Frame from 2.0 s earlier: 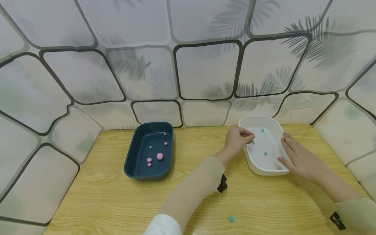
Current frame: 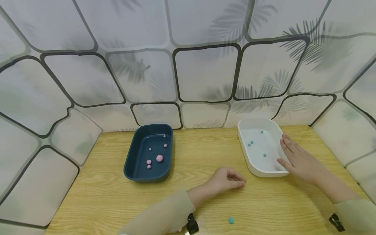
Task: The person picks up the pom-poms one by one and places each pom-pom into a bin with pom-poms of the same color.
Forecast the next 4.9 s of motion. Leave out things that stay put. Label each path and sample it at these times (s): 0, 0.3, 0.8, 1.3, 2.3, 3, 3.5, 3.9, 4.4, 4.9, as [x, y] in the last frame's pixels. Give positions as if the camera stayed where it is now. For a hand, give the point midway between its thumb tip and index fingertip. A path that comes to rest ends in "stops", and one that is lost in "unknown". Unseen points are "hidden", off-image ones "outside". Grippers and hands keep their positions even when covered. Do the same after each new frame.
teal pom-pom: [231, 221] [231, 221] [231, 221] [231, 221] [232, 220] [234, 208] [234, 191] [236, 178] [245, 168] [256, 156]
left hand: [245, 183] [241, 190] [235, 204] [233, 217] [234, 220] [235, 208] [235, 190] [236, 178] [246, 168] [256, 157]

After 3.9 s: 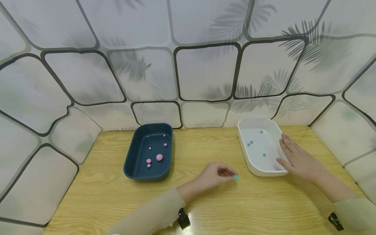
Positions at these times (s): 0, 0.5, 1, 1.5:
teal pom-pom: [236, 177] [245, 167] [256, 155] [256, 143]
left hand: [236, 177] [245, 166] [255, 155] [257, 144]

